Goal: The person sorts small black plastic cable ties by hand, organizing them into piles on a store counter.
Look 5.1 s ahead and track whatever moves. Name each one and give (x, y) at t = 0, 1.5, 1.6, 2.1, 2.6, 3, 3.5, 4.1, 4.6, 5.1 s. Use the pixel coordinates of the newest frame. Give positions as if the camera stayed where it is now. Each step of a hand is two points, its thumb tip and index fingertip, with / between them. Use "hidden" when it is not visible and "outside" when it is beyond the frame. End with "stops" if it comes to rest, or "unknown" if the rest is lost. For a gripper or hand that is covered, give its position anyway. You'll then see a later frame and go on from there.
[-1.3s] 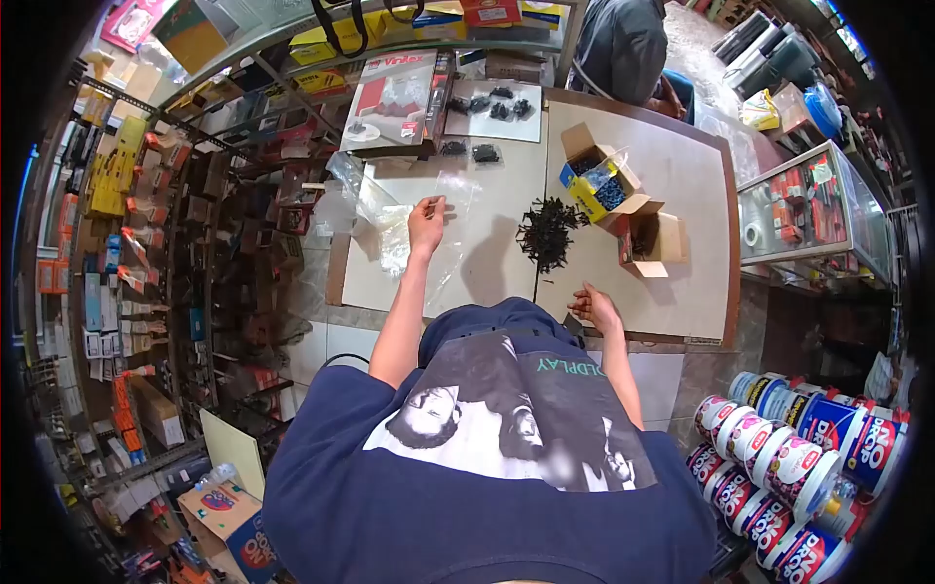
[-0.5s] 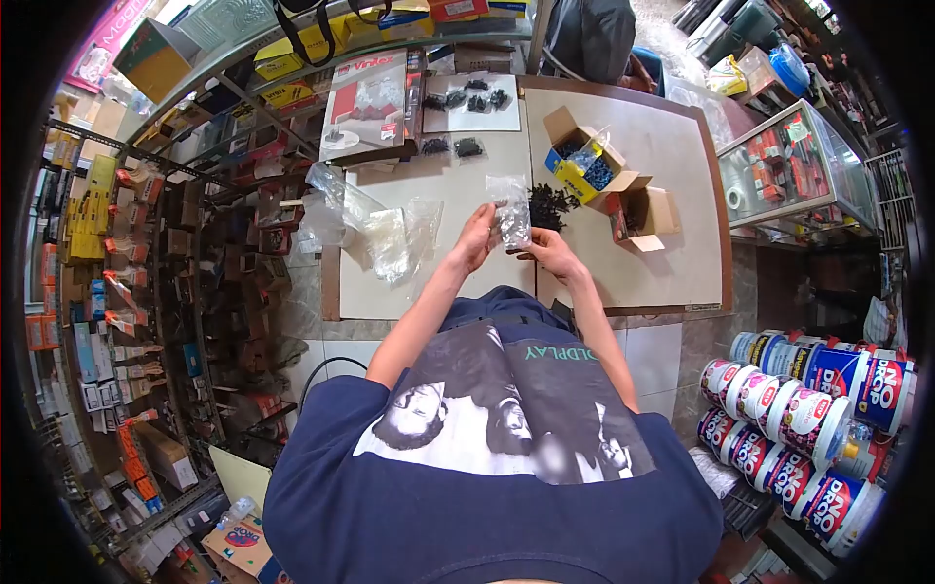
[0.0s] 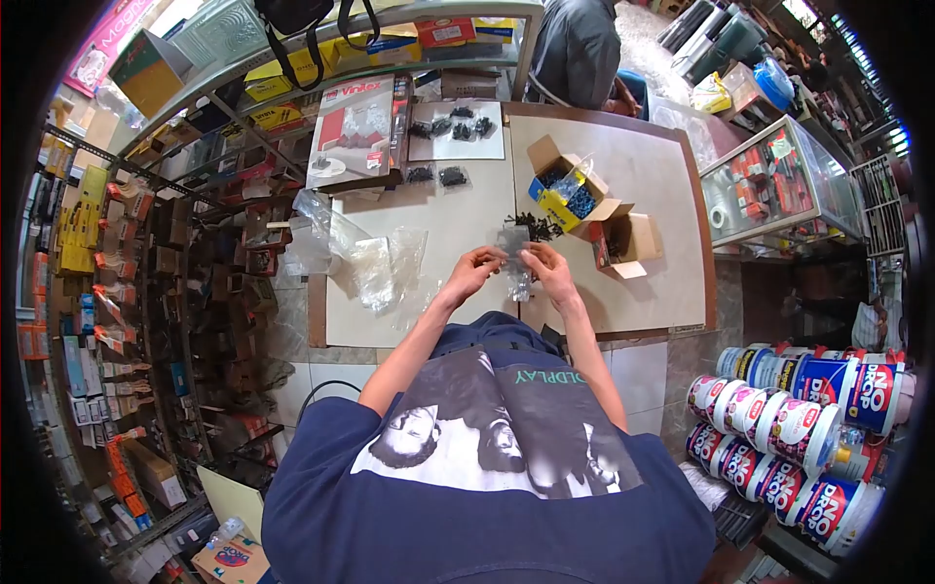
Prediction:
right hand: (526, 254)/(524, 248) (517, 261)/(514, 261) (512, 261)/(509, 261) (516, 270)/(511, 261) (517, 274)/(514, 261) (519, 274)/(515, 260) (520, 277)/(510, 252) (520, 271)/(514, 245) (517, 265)/(510, 250) (501, 273)/(508, 255)

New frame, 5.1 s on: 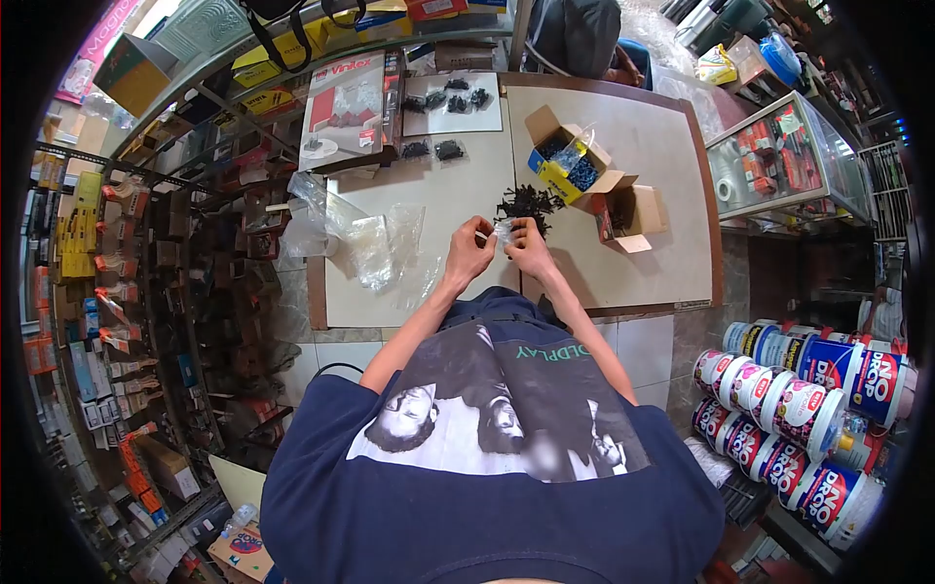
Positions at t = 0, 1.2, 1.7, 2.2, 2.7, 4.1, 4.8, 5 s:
left hand: (495, 235)/(489, 233) (495, 234)/(491, 225) (491, 234)/(493, 224) (490, 228)/(490, 216) (486, 226)/(491, 211) (495, 227)/(491, 217) (494, 235)/(494, 219) (494, 229)/(496, 209)
right hand: (501, 248)/(508, 229) (515, 235)/(523, 235) (505, 242)/(510, 242) (514, 231)/(516, 220) (514, 230)/(517, 209) (511, 234)/(517, 230) (512, 238)/(517, 223) (515, 230)/(517, 212)

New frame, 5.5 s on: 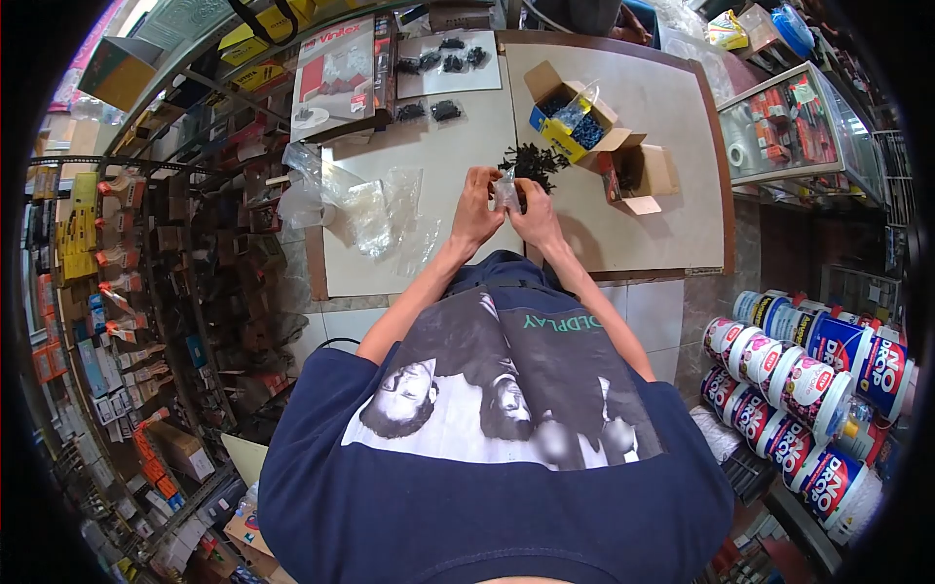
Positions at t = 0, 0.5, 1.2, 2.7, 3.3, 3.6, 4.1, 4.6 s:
small clear plastic bag: (505, 191) (531, 207) (538, 223) (467, 232) (464, 227) (465, 222) (468, 223) (474, 223)
left hand: (501, 196)/(498, 176) (536, 229)/(534, 194) (541, 230)/(539, 206) (476, 241)/(465, 222) (477, 238)/(461, 215) (483, 231)/(461, 216) (487, 230)/(463, 219) (491, 231)/(465, 215)
right hand: (515, 199)/(516, 183) (538, 212)/(538, 201) (544, 232)/(539, 221) (485, 226)/(490, 227) (549, 226)/(559, 218) (543, 216)/(549, 210) (545, 209)/(548, 206) (487, 219)/(488, 211)

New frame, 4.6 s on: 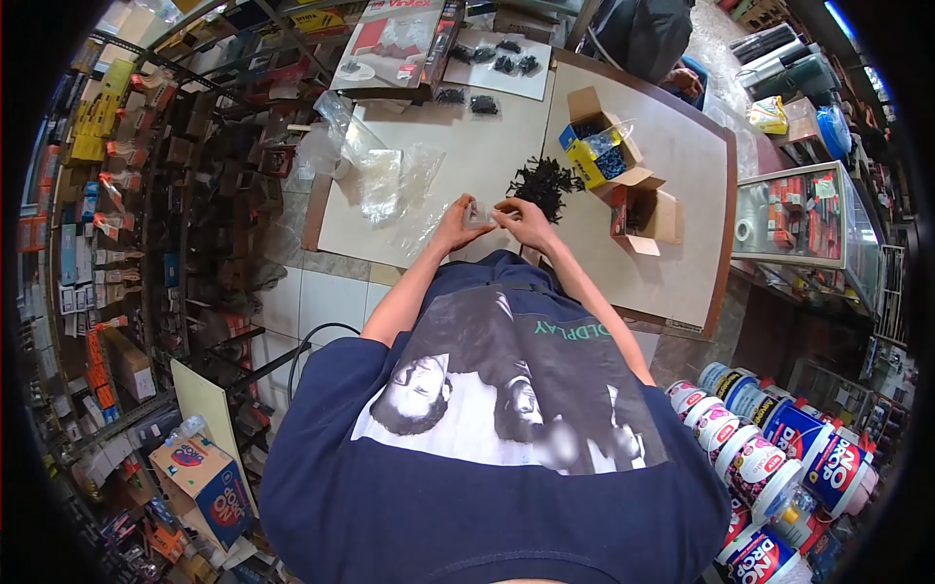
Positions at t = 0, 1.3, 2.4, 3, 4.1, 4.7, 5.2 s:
right hand: (495, 215)/(497, 209) (509, 212)/(514, 205) (554, 230)/(560, 227) (514, 207)/(521, 205) (559, 230)/(563, 228) (512, 205)/(517, 204) (547, 229)/(556, 228)

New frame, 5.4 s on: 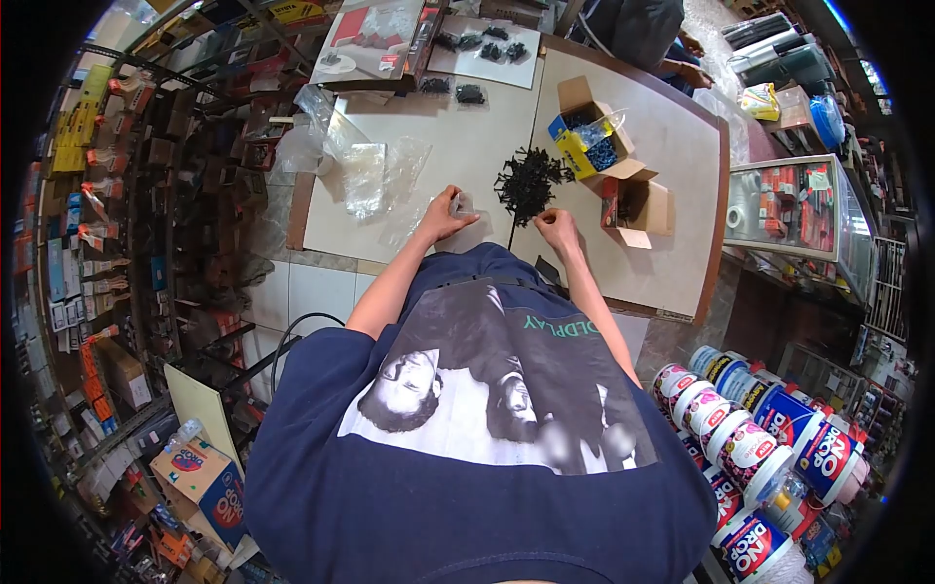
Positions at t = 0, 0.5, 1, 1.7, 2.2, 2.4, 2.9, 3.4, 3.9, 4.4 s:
small clear plastic bag: (463, 204) (467, 202) (474, 195) (470, 198) (469, 198) (469, 198) (469, 199) (475, 188) stops
left hand: (478, 217)/(461, 196) (480, 215)/(466, 195) (487, 209)/(470, 183) (478, 216)/(469, 188) (478, 215)/(469, 188) (478, 214)/(468, 188) (477, 215)/(469, 189) (487, 202)/(476, 177) (488, 199)/(474, 173) (481, 204)/(470, 176)
right hand: (534, 219)/(541, 220) (526, 194)/(529, 195) (538, 214)/(546, 212) (548, 212)/(550, 214) (505, 191)/(511, 189) (540, 198)/(548, 195) (545, 221)/(551, 215) (519, 187)/(523, 187) (545, 199)/(550, 199) (542, 215)/(553, 208)

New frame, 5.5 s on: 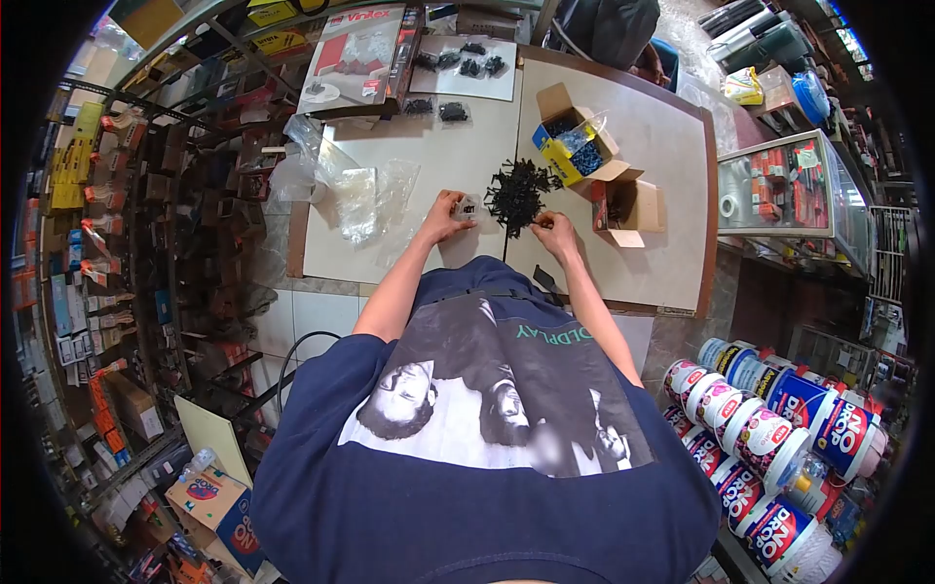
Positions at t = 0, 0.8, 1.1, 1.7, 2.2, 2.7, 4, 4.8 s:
right hand: (533, 226)/(539, 221) (501, 197)/(508, 194) (536, 214)/(544, 212) (531, 229)/(538, 224) (528, 229)/(532, 223) (496, 202)/(499, 198) (540, 227)/(545, 224) (543, 224)/(548, 216)

